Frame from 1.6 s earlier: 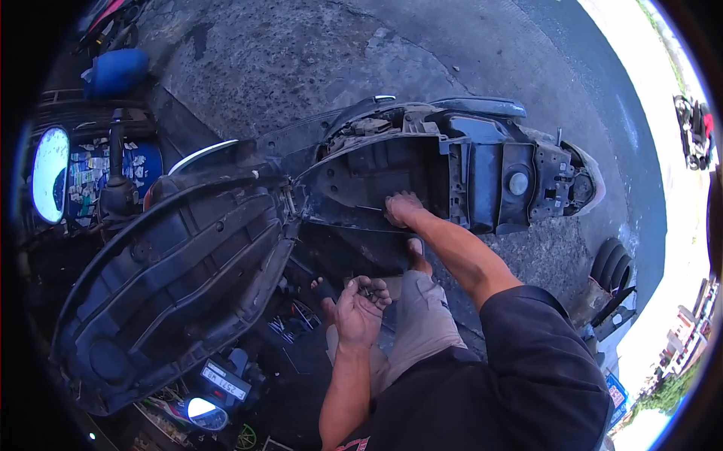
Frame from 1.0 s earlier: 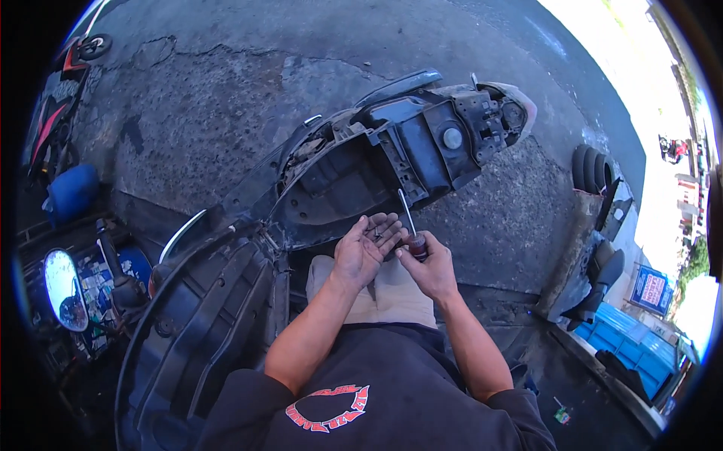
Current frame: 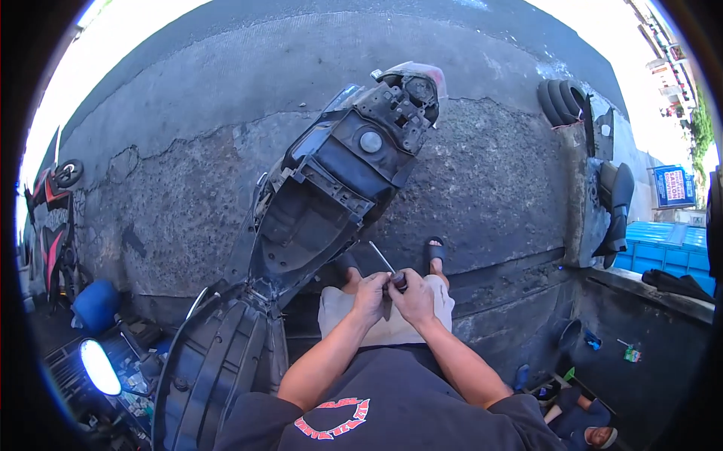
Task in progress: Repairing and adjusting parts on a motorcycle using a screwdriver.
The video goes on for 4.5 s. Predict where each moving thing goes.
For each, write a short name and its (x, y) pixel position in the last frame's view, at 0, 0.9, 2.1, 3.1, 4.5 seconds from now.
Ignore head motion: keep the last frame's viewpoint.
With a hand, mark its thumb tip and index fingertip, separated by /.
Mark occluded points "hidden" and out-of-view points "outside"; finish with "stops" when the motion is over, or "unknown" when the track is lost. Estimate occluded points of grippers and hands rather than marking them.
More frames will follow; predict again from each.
screwdriver with red and black handle: (393, 273) (387, 265) (375, 253) (381, 246) (517, 190)
left hand: (390, 273)/(384, 276) (354, 242)/(360, 243) (357, 230)/(360, 237) (355, 231)/(359, 235) (510, 193)/(516, 192)
right hand: (390, 283)/(398, 277) (393, 272)/(390, 258) (395, 264)/(390, 256) (402, 255)/(402, 244) (515, 202)/(520, 199)

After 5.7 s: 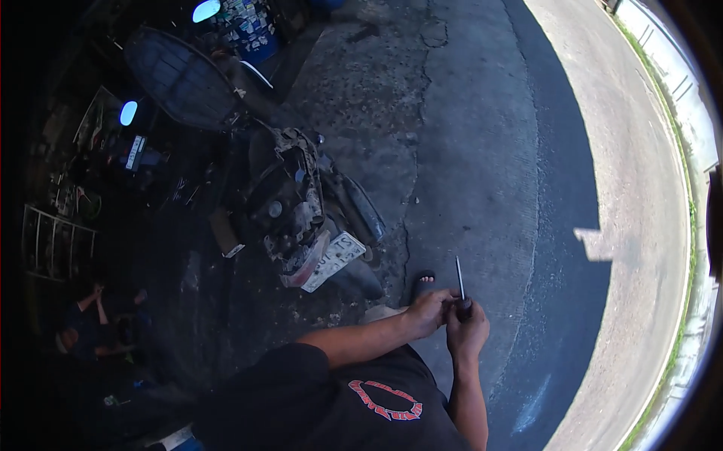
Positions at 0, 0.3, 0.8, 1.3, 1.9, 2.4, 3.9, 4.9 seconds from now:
screwdriver with red and black handle: (463, 299) (500, 209) (433, 121) (361, 113) (314, 137) (306, 143) (305, 140) (337, 152)
left hand: (451, 294)/(465, 296) (487, 215)/(494, 224) (425, 120)/(431, 119) (324, 138)/(331, 135) (293, 161)/(297, 156) (285, 165)/(285, 161) (288, 154)/(299, 155) (356, 160)/(357, 161)
right hand: (455, 305)/(461, 306) (492, 217)/(497, 221) (437, 127)/(430, 118) (370, 107)/(364, 110) (319, 133)/(317, 134) (306, 142)/(308, 142) (308, 127)/(312, 136) (345, 149)/(341, 146)

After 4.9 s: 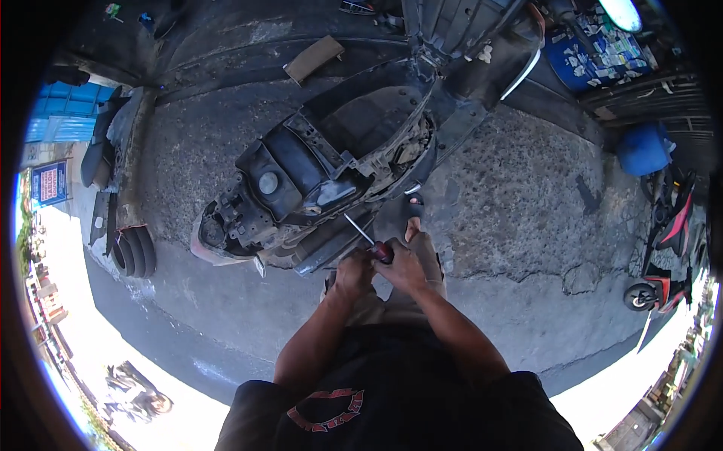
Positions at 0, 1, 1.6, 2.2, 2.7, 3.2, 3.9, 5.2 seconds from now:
screwdriver with red and black handle: (375, 246) (398, 233) (396, 219) (390, 217) (385, 206) (389, 202) (395, 193) (395, 194)
left hand: (375, 259)/(376, 258) (395, 207)/(399, 209) (398, 202)/(402, 200) (393, 191)/(396, 192) (390, 183)/(390, 184) (388, 180)/(371, 165) (391, 186)/(376, 160) (394, 177)/(387, 160)
right hand: (374, 260)/(386, 247) (397, 241)/(402, 230) (393, 226)/(399, 216) (387, 220)/(398, 205) (385, 205)/(393, 186) (388, 202)/(395, 183) (395, 191)/(401, 172) (393, 192)/(396, 174)

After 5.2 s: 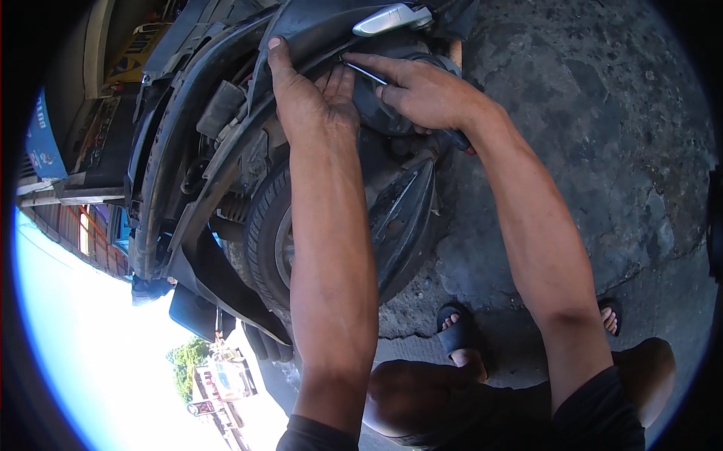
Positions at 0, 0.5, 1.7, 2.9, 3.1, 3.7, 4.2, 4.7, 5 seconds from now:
screwdriver with red and black handle: (404, 97) (398, 103) (374, 87) (382, 87) (413, 112) (376, 94) stops
left hand: (275, 42)/(301, 49) (271, 42)/(300, 51) (280, 54)/(314, 65) (270, 50)/(306, 59) (271, 48)/(301, 65) (273, 59)/(316, 68) (273, 83)/(256, 86) (276, 95)/(264, 99) (313, 101)/(260, 53)
right hand: (386, 92)/(359, 57) (377, 92)/(362, 57) (341, 69)/(355, 68) (351, 68)/(366, 68) (387, 91)/(394, 92) (348, 68)/(349, 64) (353, 69)/(356, 69) (343, 72)/(351, 75) (344, 69)/(353, 74)

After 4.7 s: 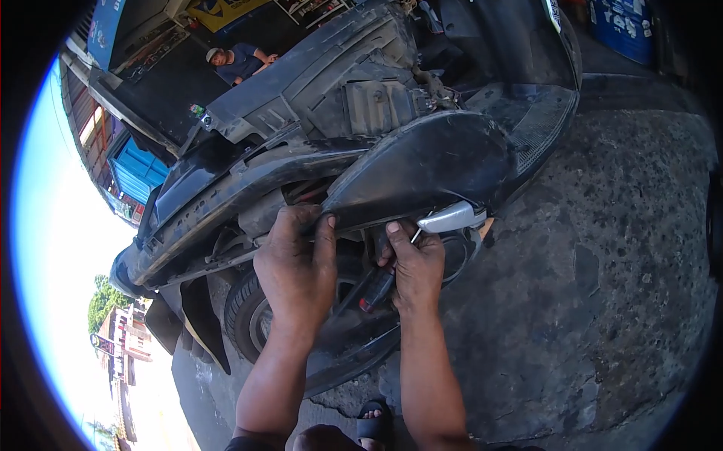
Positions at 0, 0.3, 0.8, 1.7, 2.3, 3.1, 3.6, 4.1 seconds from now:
screwdriver with red and black handle: (401, 253) (404, 256) (406, 264) (409, 283) (401, 282) (400, 277) (407, 271) (402, 271)
left hand: (326, 222)/(314, 220) (354, 238)/(332, 181) (372, 226)/(334, 173) (371, 223)/(330, 170) (371, 218)/(329, 168) (365, 221)/(333, 166) (371, 200)/(399, 166) (374, 194)/(418, 162)
right hand: (391, 220)/(396, 221) (393, 218)/(397, 221) (398, 236)/(401, 236) (406, 298)/(416, 284) (400, 295)/(409, 286) (394, 283)/(392, 287) (395, 283)/(419, 278) (403, 275)/(400, 278)

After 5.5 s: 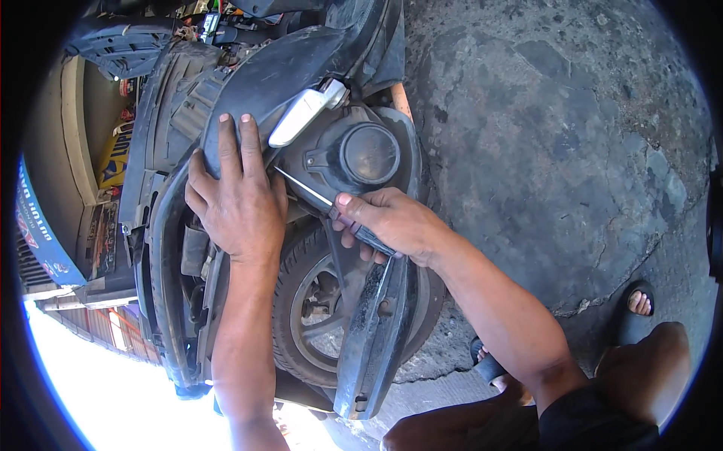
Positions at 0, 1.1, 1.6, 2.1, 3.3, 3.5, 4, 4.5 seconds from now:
screwdriver with red and black handle: (336, 207) (320, 213) (328, 215) (336, 219) (328, 218) (327, 218) (344, 233) (480, 168)
left hand: (261, 178)/(247, 115) (274, 176)/(268, 166) (274, 176)/(263, 157) (263, 192)/(217, 117) (247, 184)/(234, 104) (243, 184)/(231, 104) (250, 157)/(231, 98) (345, 104)/(333, 43)
right hand: (333, 208)/(344, 226) (314, 220)/(333, 222) (344, 252)/(338, 196) (355, 257)/(346, 200) (339, 239)/(343, 203) (336, 240)/(343, 202) (354, 254)/(363, 224) (486, 188)/(494, 172)

